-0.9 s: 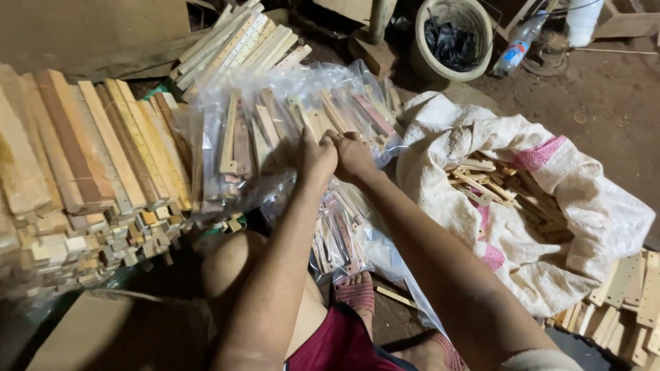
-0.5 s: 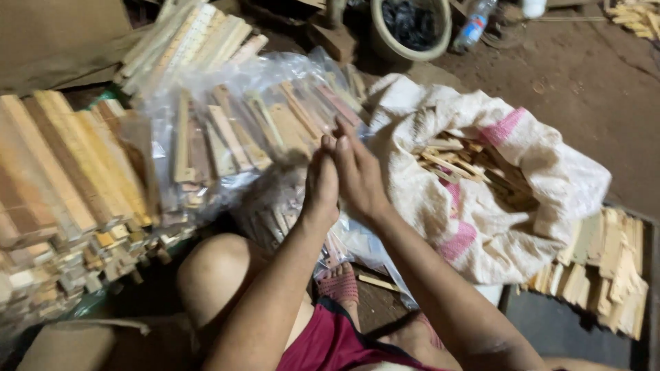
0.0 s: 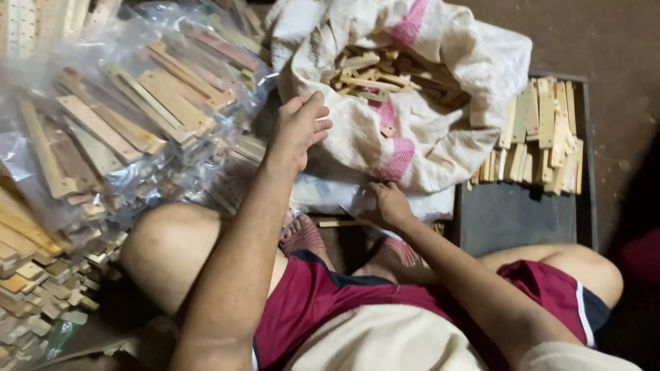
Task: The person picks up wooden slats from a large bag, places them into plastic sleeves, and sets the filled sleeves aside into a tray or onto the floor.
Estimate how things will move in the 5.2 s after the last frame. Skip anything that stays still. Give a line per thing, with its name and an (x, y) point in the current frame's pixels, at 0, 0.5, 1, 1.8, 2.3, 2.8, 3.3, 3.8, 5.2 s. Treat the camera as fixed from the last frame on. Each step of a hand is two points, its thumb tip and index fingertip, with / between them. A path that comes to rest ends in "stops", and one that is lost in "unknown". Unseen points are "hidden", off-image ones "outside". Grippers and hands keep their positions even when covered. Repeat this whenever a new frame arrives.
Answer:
clear plastic sleeve: (353, 200) (408, 208) (452, 151) (473, 113) (496, 139) (486, 161) (481, 165) (497, 160) (530, 154)
thin yellowish wooden slat: hidden hidden hidden hidden hidden hidden (580, 163) outside (539, 148)
left hand: (320, 92)/(315, 95) (384, 127)/(369, 108) (447, 119)/(439, 142) (427, 70)/(407, 56) (500, 109)/(499, 107) (481, 145)/(476, 143) (496, 148)/(485, 131) (504, 128)/(509, 109) (540, 106)/(540, 79)
right hand: (360, 214)/(364, 191) (404, 168)/(410, 172) (470, 136)/(468, 145) (548, 114)/(536, 125) (535, 124)/(539, 146) (503, 151)/(508, 143) (547, 175)/(556, 187) outside (548, 185)/(558, 194)

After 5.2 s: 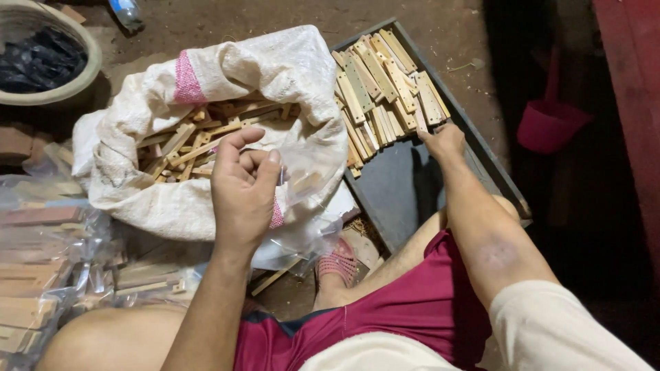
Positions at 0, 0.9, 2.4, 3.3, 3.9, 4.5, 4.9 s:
clear plastic sleeve: (301, 196) (294, 202) (288, 122) (200, 276) (128, 300) (176, 260) (205, 249)
thin yellowish wooden slat: (305, 185) hidden (235, 157) (169, 257) (127, 321) hidden hidden
pale wooden slat with holes: (429, 99) (319, 164) (189, 216) (93, 306) (28, 367) hidden hidden
long brown wooden slat: hidden hidden hidden hidden (226, 179) (214, 146) (196, 236)
left hand: (273, 155)/(259, 132) (280, 158)/(270, 128) (175, 178)/(173, 173) (173, 285)/(177, 264) (97, 301)/(112, 284) (152, 257)/(160, 245) (171, 230)/(179, 223)
right hand: (420, 134)/(435, 134) (382, 140)/(380, 101) (366, 26)/(360, 7) (185, 236)/(208, 234) (251, 191)/(253, 176) (254, 107)/(258, 105) (227, 225)/(211, 188)

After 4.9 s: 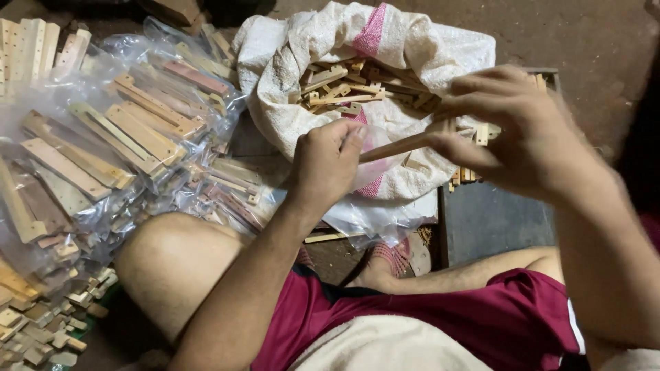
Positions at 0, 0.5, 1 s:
clear plastic sleeve: (371, 165) (356, 159) (348, 144)
long brown wooden slat: (400, 146) (351, 151) (338, 145)
left hand: (359, 134)/(362, 133) (345, 137)/(355, 132) (333, 130)/(344, 126)
right hand: (437, 149)/(446, 112) (370, 124)/(366, 116) (357, 62)/(363, 76)

